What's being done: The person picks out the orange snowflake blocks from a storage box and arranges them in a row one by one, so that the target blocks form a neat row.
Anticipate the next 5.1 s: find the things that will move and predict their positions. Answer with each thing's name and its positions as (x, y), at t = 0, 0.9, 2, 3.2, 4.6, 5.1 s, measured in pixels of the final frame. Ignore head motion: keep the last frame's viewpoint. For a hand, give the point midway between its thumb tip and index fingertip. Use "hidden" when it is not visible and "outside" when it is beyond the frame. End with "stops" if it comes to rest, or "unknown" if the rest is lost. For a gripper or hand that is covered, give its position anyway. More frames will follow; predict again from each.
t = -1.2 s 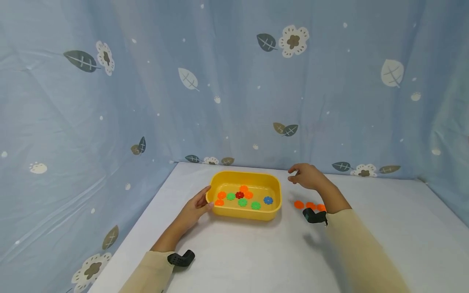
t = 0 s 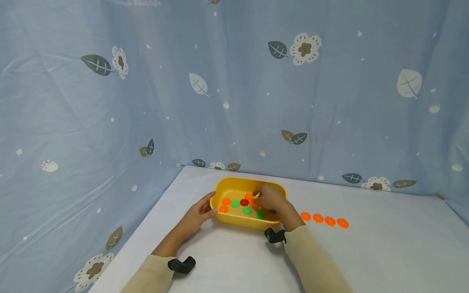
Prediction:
orange snowflake block: (254, 203) (253, 202) (266, 190) (317, 198) (354, 222) (358, 225)
right hand: (251, 201) (254, 204) (268, 190) (321, 200) (361, 223) (364, 226)

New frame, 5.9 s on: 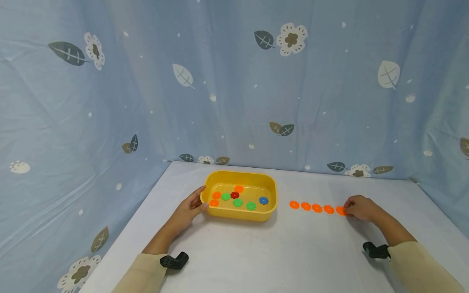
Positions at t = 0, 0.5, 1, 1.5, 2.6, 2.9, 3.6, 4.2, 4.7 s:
orange snowflake block: (239, 189) (239, 189) (239, 189) (239, 189) (239, 189) (244, 194) (244, 193) (263, 185) (294, 186)

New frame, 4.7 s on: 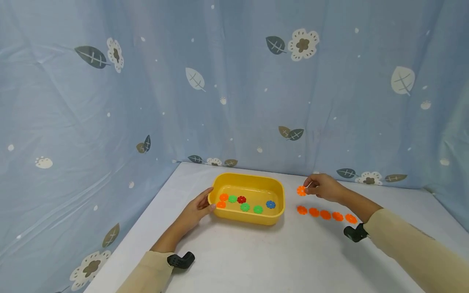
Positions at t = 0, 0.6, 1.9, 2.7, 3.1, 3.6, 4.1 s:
orange snowflake block: (302, 190) (337, 199) (364, 220) stops
right hand: (304, 191) (338, 200) (370, 221) (369, 218) (352, 205) (308, 190) (274, 190)

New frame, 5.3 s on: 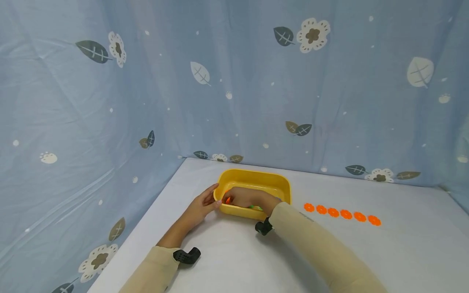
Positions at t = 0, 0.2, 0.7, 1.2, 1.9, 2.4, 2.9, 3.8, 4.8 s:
orange snowflake block: (228, 200) (231, 197) (237, 196) (236, 196) (236, 197) (236, 195) (250, 193) (284, 193) (323, 207)
right hand: (222, 207) (225, 203) (235, 199) (235, 199) (234, 199) (235, 196) (249, 193) (284, 194) (325, 208)

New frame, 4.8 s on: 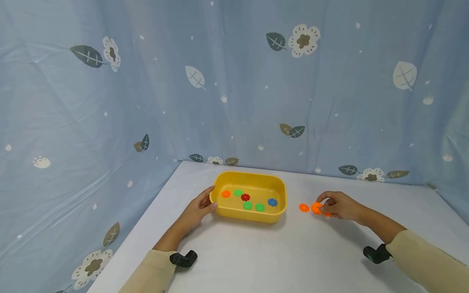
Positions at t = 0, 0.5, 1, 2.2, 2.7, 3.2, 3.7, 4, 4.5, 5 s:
orange snowflake block: (317, 207) (337, 211) (355, 214) (381, 220) stops
right hand: (319, 208) (339, 211) (358, 215) (385, 221) unknown

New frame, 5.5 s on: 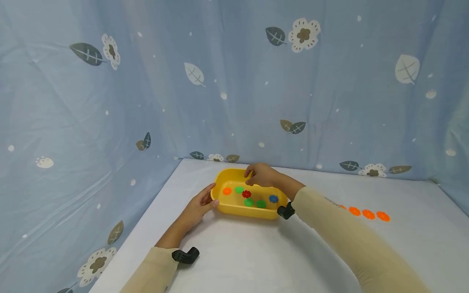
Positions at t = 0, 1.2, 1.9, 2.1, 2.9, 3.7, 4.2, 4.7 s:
orange snowflake block: (227, 190) (227, 190) (230, 196) (230, 196) (231, 198) (251, 195) (268, 190) (286, 190)
right hand: (244, 182) (226, 196) (229, 199) (229, 199) (231, 198) (252, 195) (270, 190) (289, 190)

